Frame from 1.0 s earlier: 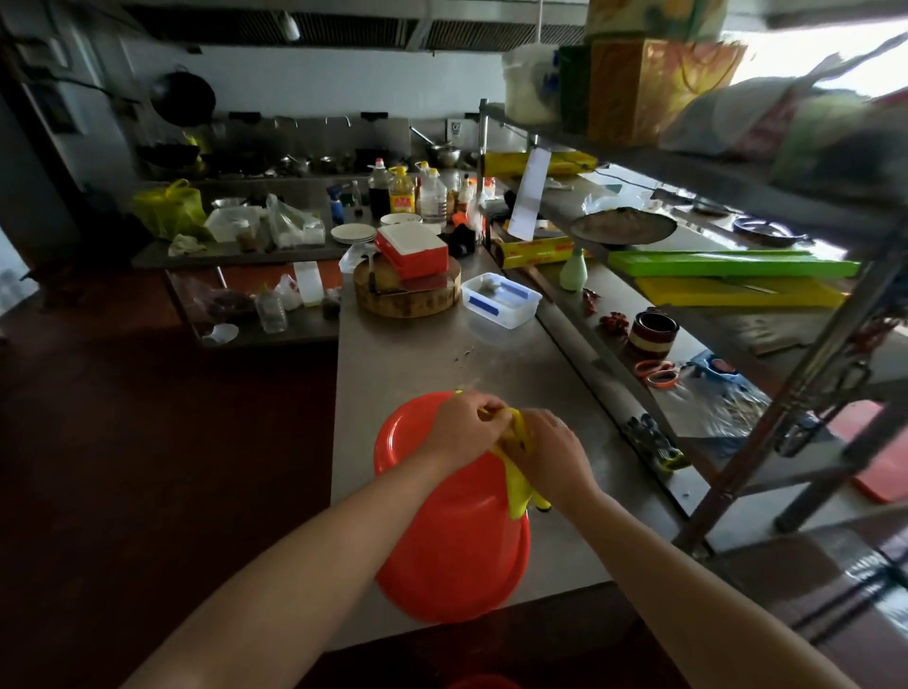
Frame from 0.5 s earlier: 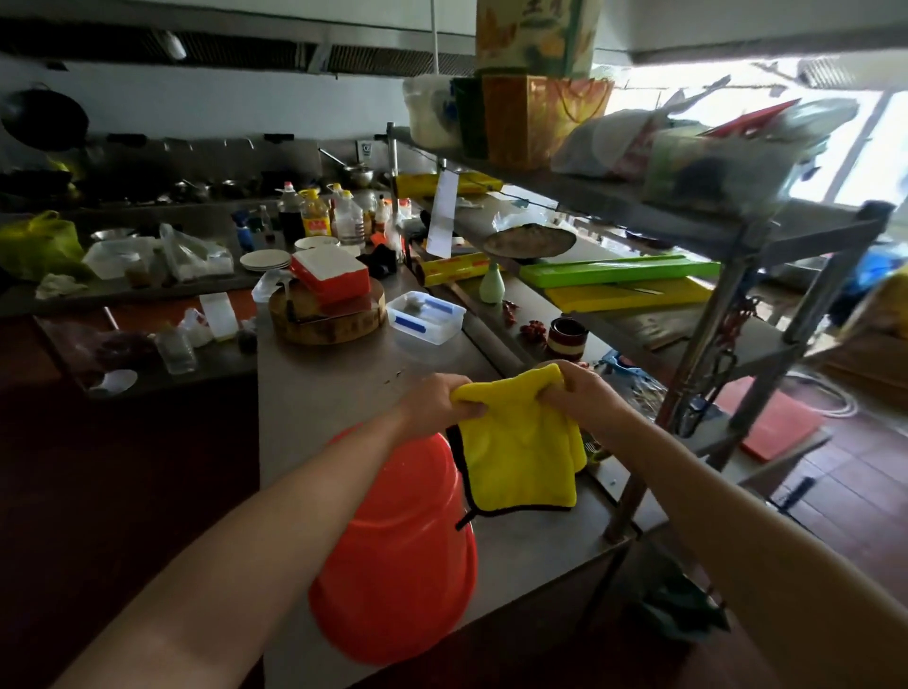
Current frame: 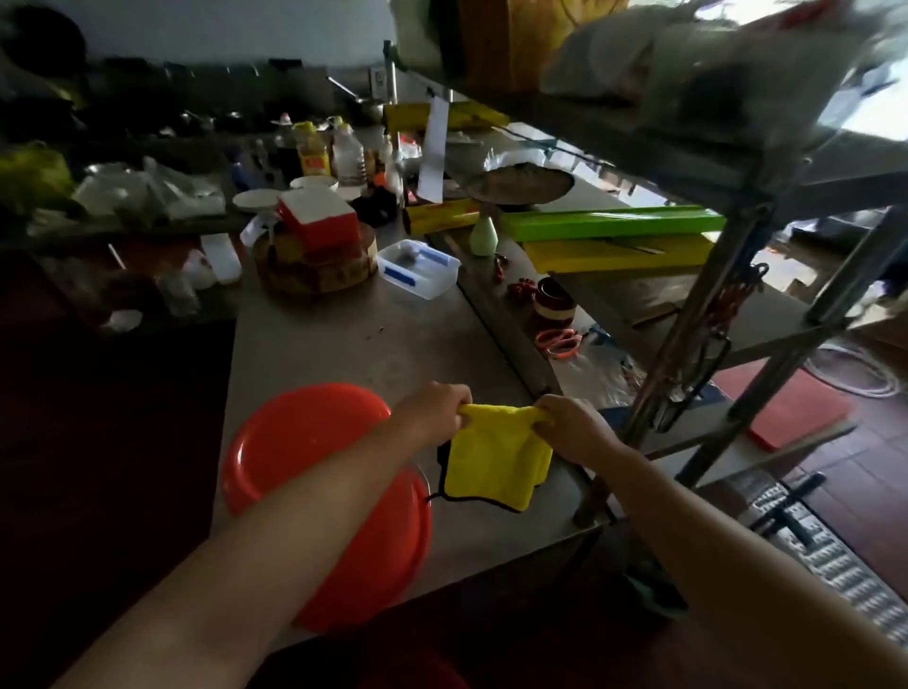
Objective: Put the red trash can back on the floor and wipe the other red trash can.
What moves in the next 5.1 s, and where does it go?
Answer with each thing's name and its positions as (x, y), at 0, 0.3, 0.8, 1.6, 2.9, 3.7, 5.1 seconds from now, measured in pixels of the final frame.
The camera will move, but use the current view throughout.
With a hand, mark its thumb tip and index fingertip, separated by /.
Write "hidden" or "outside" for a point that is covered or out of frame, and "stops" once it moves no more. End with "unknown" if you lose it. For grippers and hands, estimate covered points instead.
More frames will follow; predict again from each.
yellow cloth with black trim: (495, 455) (497, 439) (505, 505) stops
red plastic bucket with wire handle: (329, 504) (329, 504) (329, 504) (329, 504) (338, 572) (342, 605) outside
left hand: (464, 419)/(468, 410) (456, 416)/(464, 410) (487, 556)/(484, 523) (319, 431)/(301, 396) (265, 599)/(247, 558) (323, 536)/(297, 463) outside/(434, 658)
right hand: (537, 425)/(533, 417) (538, 420)/(526, 406) (560, 543)/(539, 519) (370, 419)/(381, 383) (335, 567)/(339, 521) (344, 578)/(349, 526) outside

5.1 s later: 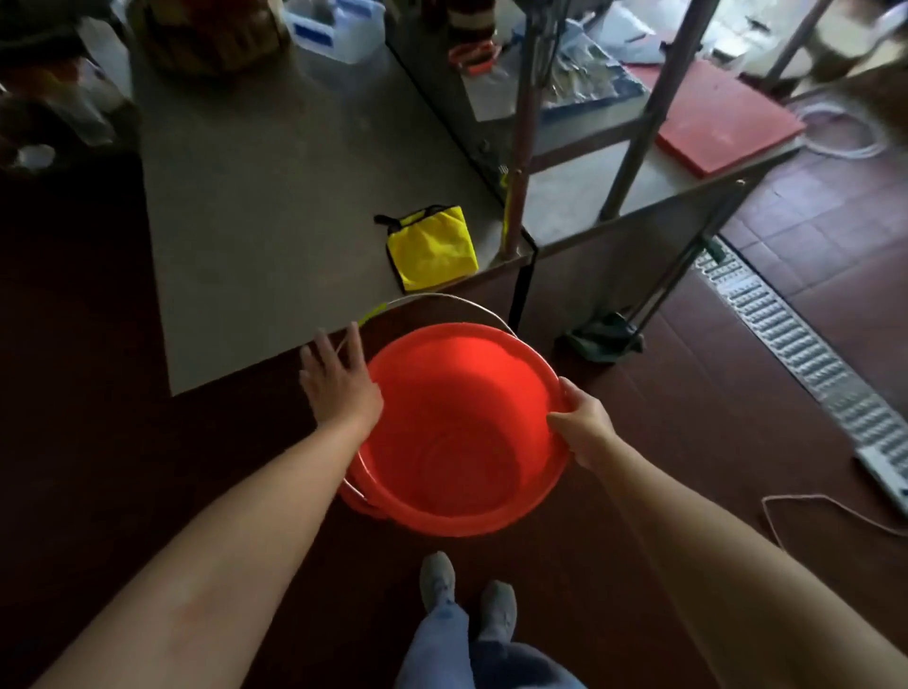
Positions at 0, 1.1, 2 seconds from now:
red plastic bucket with wire handle: (457, 429) (541, 402) (506, 402)
left hand: (372, 382)/(347, 331) (544, 393)/(545, 395) (490, 398)/(500, 385)
right hand: (553, 424)/(557, 378) (574, 393)/(564, 383) (533, 385)/(519, 378)

